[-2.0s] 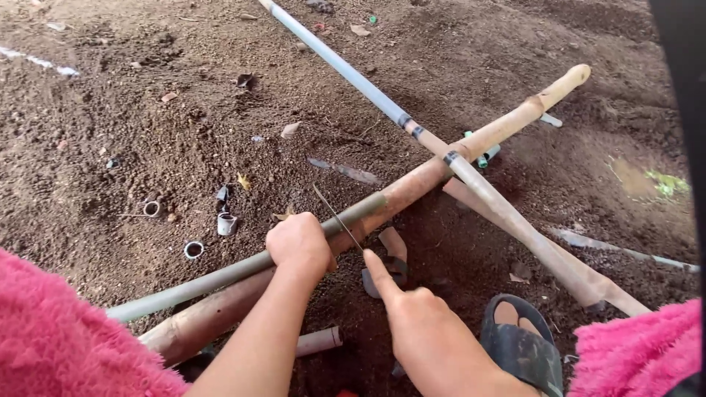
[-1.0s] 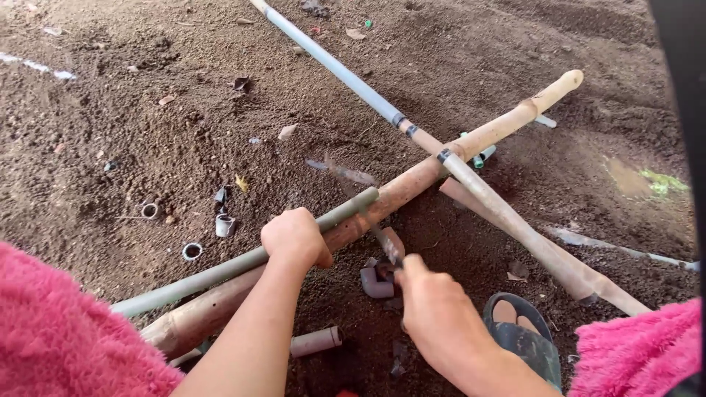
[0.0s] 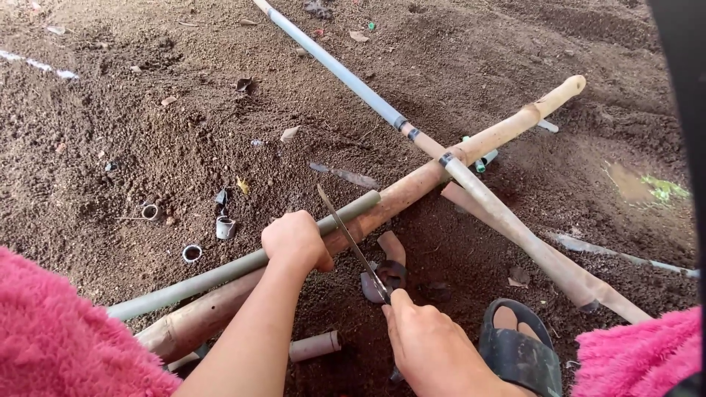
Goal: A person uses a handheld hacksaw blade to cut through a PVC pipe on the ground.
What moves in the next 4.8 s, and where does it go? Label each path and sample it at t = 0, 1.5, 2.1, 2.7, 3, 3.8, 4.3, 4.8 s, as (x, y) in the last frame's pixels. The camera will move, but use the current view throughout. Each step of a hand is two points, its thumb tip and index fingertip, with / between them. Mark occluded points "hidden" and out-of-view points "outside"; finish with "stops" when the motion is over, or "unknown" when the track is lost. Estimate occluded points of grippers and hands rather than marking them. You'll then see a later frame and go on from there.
hacksaw blade with taped handle: (357, 249) (347, 242) (352, 242) (353, 244) (339, 214) (351, 246) (352, 236) (354, 226)
grey-green PVC pipe: (243, 266) (237, 267) (246, 267) (241, 269) (252, 269) (239, 267) (246, 256) (256, 257)
left hand: (325, 271)/(306, 251) (320, 271)/(303, 252) (322, 269)/(312, 255) (315, 262)/(309, 250) (311, 240)/(316, 243) (313, 268)/(306, 252) (329, 265)/(306, 243) (332, 266)/(317, 249)
right hand: (389, 314)/(400, 323) (382, 300)/(392, 309) (387, 301)/(397, 307) (392, 308)/(399, 319) (358, 248)/(365, 262) (388, 312)/(392, 330) (382, 297)/(384, 303) (378, 281)/(388, 291)

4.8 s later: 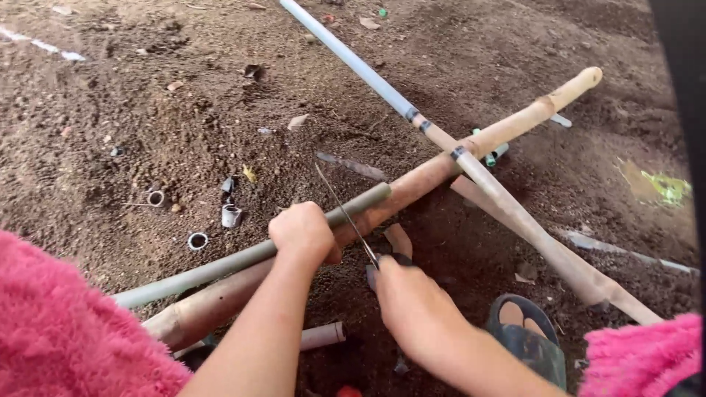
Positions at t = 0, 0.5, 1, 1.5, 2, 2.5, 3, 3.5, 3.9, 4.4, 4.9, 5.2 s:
hacksaw blade with taped handle: (353, 225) (351, 224) (450, 142) (394, 223) (466, 177) (444, 170) (452, 178) (452, 186) (455, 191) (455, 201) (453, 200) (447, 202)
grey-green PVC pipe: (254, 255) (260, 264) (244, 266) (249, 266) (276, 264) (285, 266) (285, 265) (290, 269) (292, 271) (298, 277) stops
left hand: (330, 265)/(316, 247) (331, 269)/(324, 257) (326, 273)/(307, 248) (310, 248)/(299, 238) (361, 232)/(340, 228) (387, 232)/(368, 218) (389, 231)/(379, 210) (401, 222)/(386, 222) (397, 229)/(390, 229) (396, 225)/(396, 249) (394, 223)/(389, 251) (392, 225)/(389, 243)
right hand: (377, 281)/(387, 291) (386, 273)/(386, 275) (450, 225)/(439, 241) (405, 284)/(412, 291) (443, 183)/(429, 207) (438, 171)/(410, 190) (452, 166)/(419, 192) (452, 169)/(428, 190) (451, 168)/(433, 198) (447, 176)/(438, 212) (445, 177)/(437, 212) (441, 178)/(428, 213)

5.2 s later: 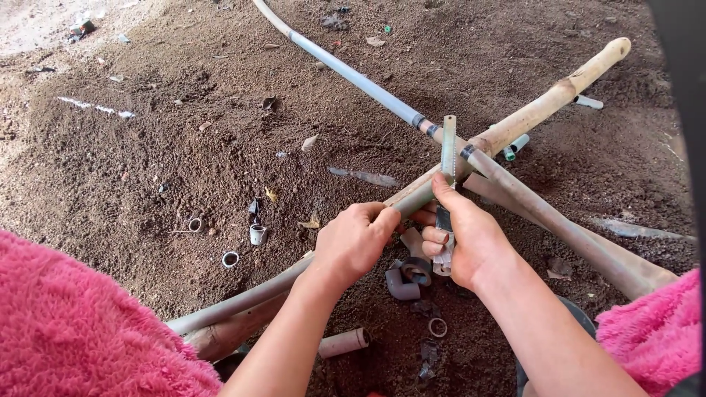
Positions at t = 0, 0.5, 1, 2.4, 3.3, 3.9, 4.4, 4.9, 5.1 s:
hacksaw blade with taped handle: (447, 187) (435, 198) (368, 233) (356, 224) (356, 226) (359, 229) (359, 229) (361, 227) (366, 241)
grey-green PVC pipe: (307, 267) (291, 265) (277, 266) (282, 271) (281, 271) (284, 266) (285, 267) (285, 266) (281, 263)
left hand: (390, 213)/(395, 233) (367, 224)/(362, 220) (354, 260)/(337, 242) (334, 269)/(327, 255) (334, 262)/(330, 255) (340, 270)/(333, 257) (341, 270)/(334, 258) (343, 271)/(334, 257) (337, 268)/(325, 255)
right hand: (437, 165)/(429, 201) (435, 206)/(414, 216) (413, 301)/(407, 282) (404, 297)/(416, 305) (385, 272)/(387, 276) (382, 268)/(388, 274) (380, 275)/(387, 281) (391, 279)/(392, 278) (414, 310)/(409, 308)

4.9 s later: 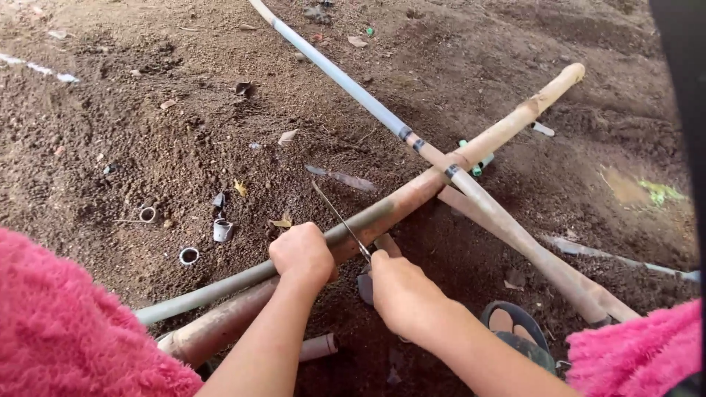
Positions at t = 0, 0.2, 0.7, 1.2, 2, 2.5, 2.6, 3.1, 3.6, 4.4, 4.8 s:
hacksaw blade with taped handle: (353, 234) (360, 249) (361, 249) (365, 253) (364, 246) (367, 248) (367, 254) (355, 238) (368, 239) (375, 253) (380, 244)
grey-green PVC pipe: (263, 271) (258, 267) (258, 270) (261, 272) (271, 277) (271, 277) (266, 270) (261, 276) (259, 276) (250, 280) (261, 278)
left hand: (325, 277)/(316, 262) (319, 273)/(306, 260) (314, 261)/(308, 255) (313, 256)/(311, 255) (323, 264)/(320, 261) (327, 276)/(321, 264) (326, 278)/(315, 265) (313, 256)/(316, 257) (335, 271)/(315, 241) (316, 266)/(310, 239) (319, 265)/(313, 241)
right hand: (384, 289)/(382, 287) (409, 322)/(401, 319) (407, 323)/(404, 320) (415, 328)/(405, 319) (389, 296)/(389, 301) (391, 296)/(390, 300) (408, 326)/(398, 318) (363, 266)/(364, 285) (369, 263)/(363, 272) (402, 311)/(403, 322) (395, 299)/(398, 308)

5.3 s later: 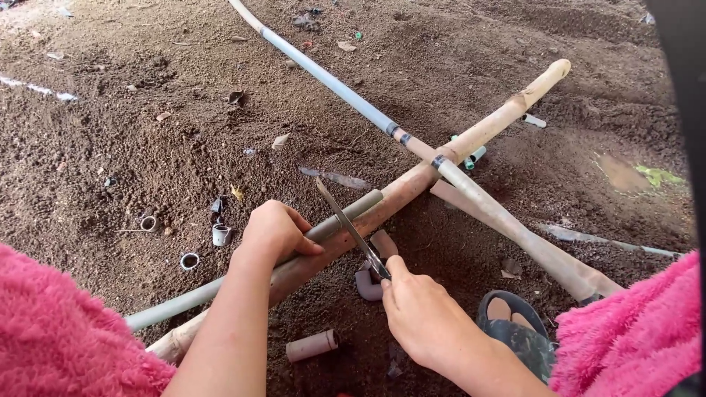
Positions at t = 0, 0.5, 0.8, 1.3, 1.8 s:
hacksaw blade with taped handle: (355, 235) (346, 249) (359, 232) (363, 231) (361, 237)
left hand: (317, 257)/(310, 236) (314, 252)/(311, 236) (319, 241)/(309, 236) (320, 240)/(311, 235) (322, 236)/(312, 235)
right hand: (388, 283)/(390, 291) (392, 298)/(397, 303) (401, 284)/(379, 241) (400, 282)/(404, 293) (401, 285)/(402, 296)

